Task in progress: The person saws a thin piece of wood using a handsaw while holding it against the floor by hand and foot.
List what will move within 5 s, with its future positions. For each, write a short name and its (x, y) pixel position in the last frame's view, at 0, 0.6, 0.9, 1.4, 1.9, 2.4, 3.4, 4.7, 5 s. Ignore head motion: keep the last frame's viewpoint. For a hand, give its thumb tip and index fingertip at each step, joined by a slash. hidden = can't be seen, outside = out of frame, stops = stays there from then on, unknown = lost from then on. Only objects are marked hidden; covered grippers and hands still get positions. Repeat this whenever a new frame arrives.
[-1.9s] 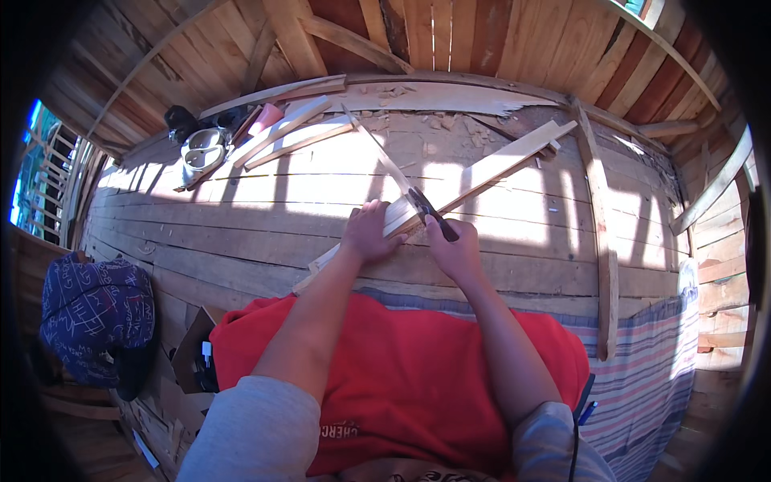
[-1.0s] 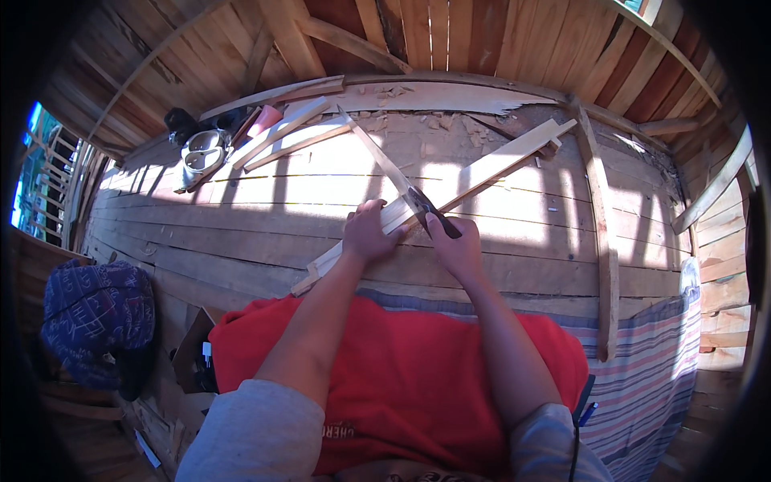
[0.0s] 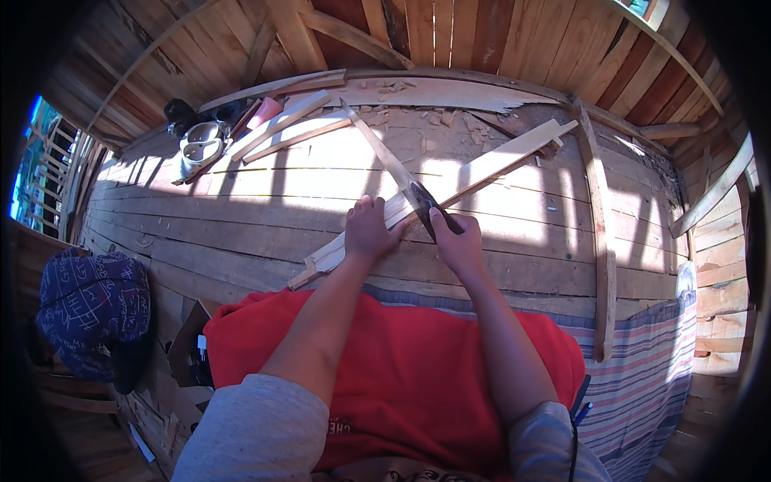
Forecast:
handsaw with dark handle: (406, 182) (424, 215) (420, 203) (420, 212) (424, 210) (432, 227) (420, 198) (527, 185) (534, 184)
long pale wooden strip with shorter block: (437, 193) (433, 195) (437, 195) (434, 192) (434, 195) (430, 193) (430, 191) (445, 182) (438, 177)
left hand: (405, 222)/(380, 208) (403, 222)/(379, 207) (404, 222)/(381, 206) (402, 221)/(378, 206) (405, 222)/(381, 208) (399, 218)/(377, 206) (399, 210)/(376, 200) (397, 229)/(376, 200) (384, 217)/(375, 198)
right hand: (432, 210)/(436, 237) (462, 265)/(468, 291) (455, 245)/(465, 272) (430, 241)/(444, 269) (457, 258)/(464, 286) (470, 275)/(475, 304) (445, 228)/(456, 254) (546, 214)/(537, 238) (556, 209)/(546, 234)

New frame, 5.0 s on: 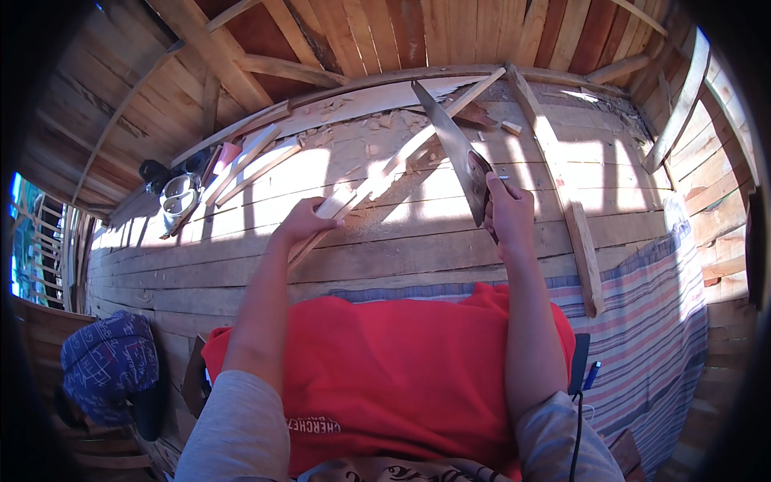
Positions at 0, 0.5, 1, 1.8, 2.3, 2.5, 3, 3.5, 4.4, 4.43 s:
handsaw with dark handle: (461, 157) (460, 150) (462, 181) (476, 196) (447, 230) (488, 192) (421, 223) (424, 214) (387, 211) (389, 209)
long pale wooden strip with shorter block: (384, 177) (345, 169) (304, 182) (292, 170) stops
left hand: (341, 226)/(332, 211) (315, 225)/(301, 213) (270, 244)/(252, 222) (265, 240)/(247, 225) (266, 240)/(248, 224) (267, 241)/(249, 225) (269, 241)/(250, 225) (270, 242)/(251, 226) stops
right hand: (491, 174)/(488, 202) (497, 175)/(509, 203) (528, 200)/(549, 221) (543, 208)/(563, 227) (521, 218)/(547, 228) (544, 206)/(565, 224) (490, 211)/(517, 219) (495, 210)/(520, 219) (444, 204)/(467, 217) (448, 201)/(469, 215)

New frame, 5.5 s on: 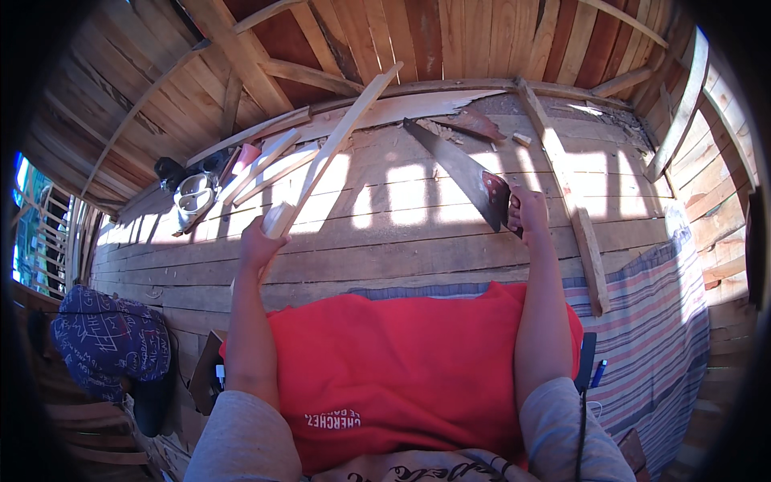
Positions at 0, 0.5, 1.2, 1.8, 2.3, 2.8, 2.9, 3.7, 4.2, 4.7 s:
handsaw with dark handle: (467, 172) (549, 151) (505, 147) (459, 152) (408, 166) (370, 191) (365, 195) (360, 197) stops
long pale wooden strip with shorter block: (317, 169) (347, 179) (372, 188) (371, 190) (377, 186) (374, 191) stops
left hand: (290, 240)/(270, 219) (312, 239)/(294, 219) (340, 247)/(322, 226) (342, 244)/(324, 225) (356, 229)/(333, 210) (357, 230)/(338, 212) (358, 229)/(338, 214) (361, 228)/(340, 219) (359, 224)/(340, 211) (361, 229)/(339, 219)
right hand: (513, 182)/(522, 204) (566, 176)/(564, 199) (522, 172)/(524, 196) (485, 185)/(485, 207) (448, 201)/(461, 224) (405, 219)/(418, 240) (399, 221)/(413, 242) (389, 224)/(403, 244) (396, 229)/(408, 250) (397, 232)/(412, 252)

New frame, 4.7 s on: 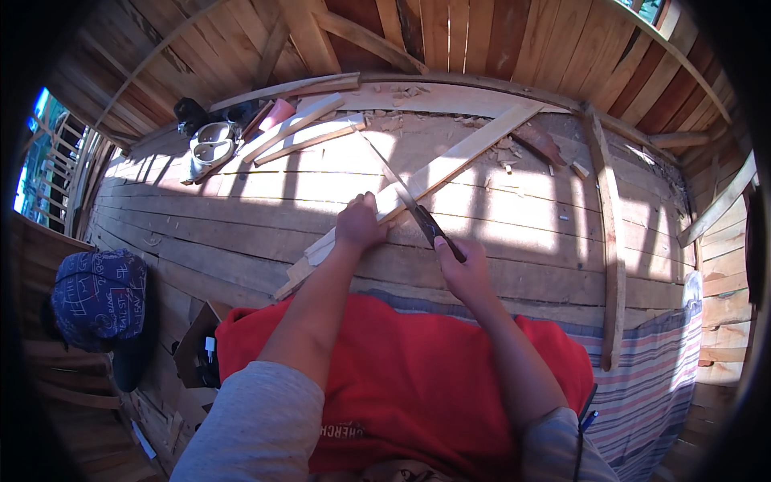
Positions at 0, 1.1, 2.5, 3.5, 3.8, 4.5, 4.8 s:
handsaw with dark handle: (408, 200) (408, 200) (437, 228) (429, 200) (413, 203) (420, 222) (417, 214)
right hand: (441, 244)/(451, 269) (436, 242)/(446, 269) (478, 271)/(487, 296) (467, 240)/(472, 266) (448, 238)/(452, 263) (463, 272)/(468, 297) (455, 262)/(461, 287)

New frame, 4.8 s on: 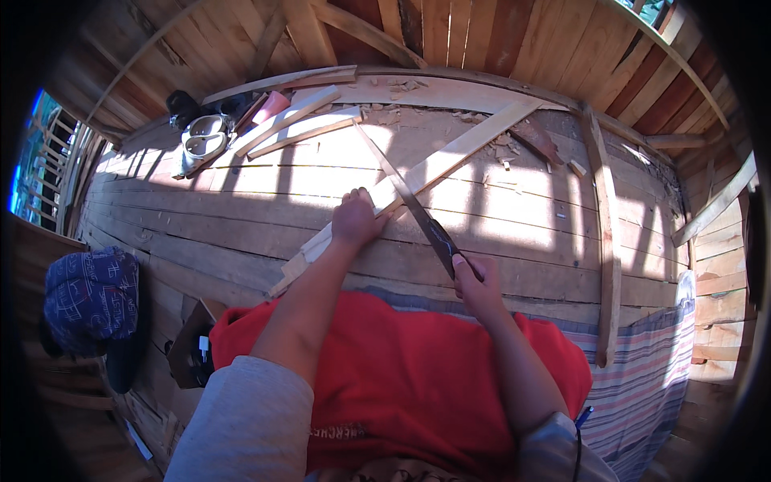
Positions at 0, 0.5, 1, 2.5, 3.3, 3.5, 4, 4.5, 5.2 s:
handsaw with dark handle: (417, 210) (415, 204) (405, 193) (407, 192) (428, 224) (421, 209) (434, 224) (429, 225) (406, 190)
right hand: (455, 259)/(461, 284) (450, 253)/(460, 279) (440, 238)/(449, 264) (440, 232)/(450, 260) (471, 274)/(479, 303) (462, 254)/(469, 283) (479, 277)/(486, 307) (459, 273)/(471, 297) (433, 237)/(446, 262)

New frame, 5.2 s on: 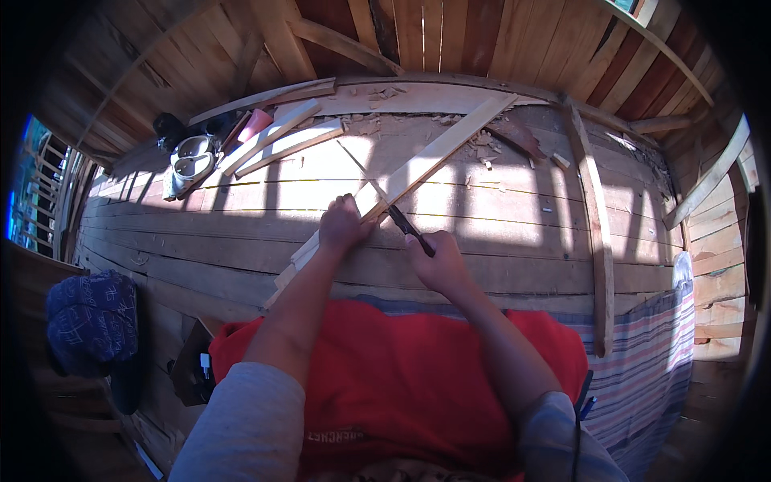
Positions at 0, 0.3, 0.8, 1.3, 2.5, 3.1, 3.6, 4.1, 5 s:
handsaw with dark handle: (385, 199) (415, 236) (410, 234) (399, 223) (417, 235) (421, 237) (421, 234) (432, 237) (425, 216)
right hand: (416, 243)/(431, 267) (455, 283)/(465, 309) (446, 283)/(459, 306) (437, 271)/(449, 298) (465, 283)/(475, 310) (468, 289)/(477, 313) (471, 280)/(482, 307) (483, 263)/(494, 293) (467, 246)/(473, 271)

